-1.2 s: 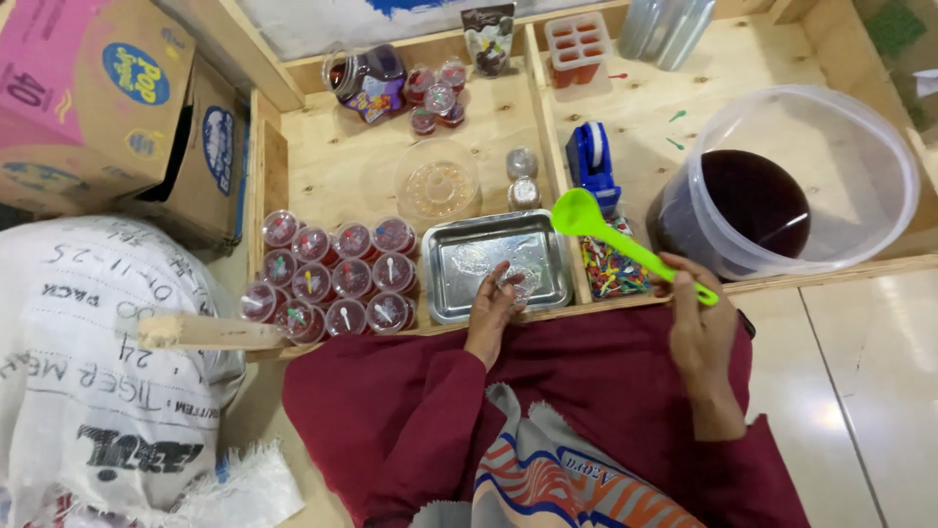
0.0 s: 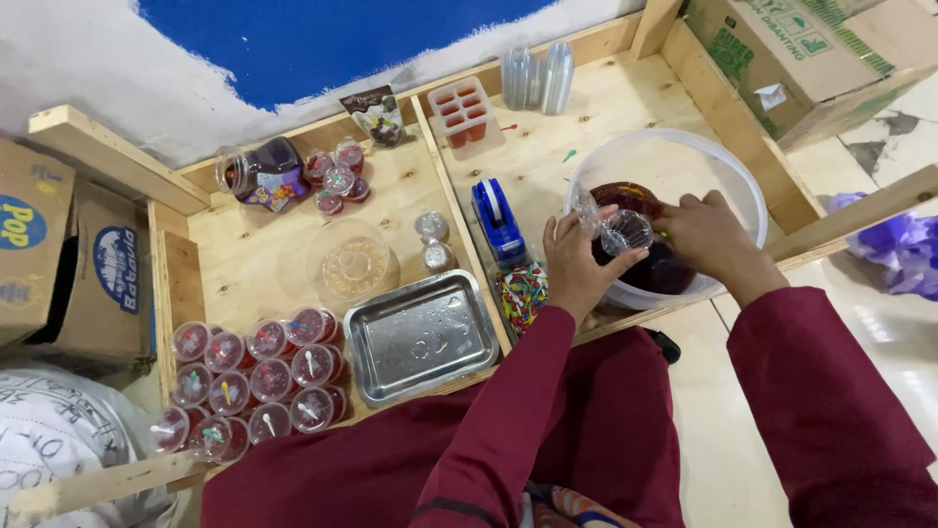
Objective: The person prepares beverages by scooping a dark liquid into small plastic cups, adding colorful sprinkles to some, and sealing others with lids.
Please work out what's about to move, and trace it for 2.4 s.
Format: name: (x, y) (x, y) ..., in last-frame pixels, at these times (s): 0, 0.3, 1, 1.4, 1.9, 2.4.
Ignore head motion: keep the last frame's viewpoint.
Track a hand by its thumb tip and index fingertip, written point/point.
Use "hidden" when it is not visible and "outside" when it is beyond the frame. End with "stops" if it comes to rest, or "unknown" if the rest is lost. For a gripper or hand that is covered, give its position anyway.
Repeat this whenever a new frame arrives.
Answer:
green plastic ladle: (634, 269) (659, 259) (668, 257) (674, 255) (703, 223) (737, 218)
right hand: (658, 243)/(661, 237) (656, 259)/(655, 267) (660, 242)/(667, 240) (691, 248)/(680, 247) (702, 226)/(701, 226) (812, 205)/(778, 210)

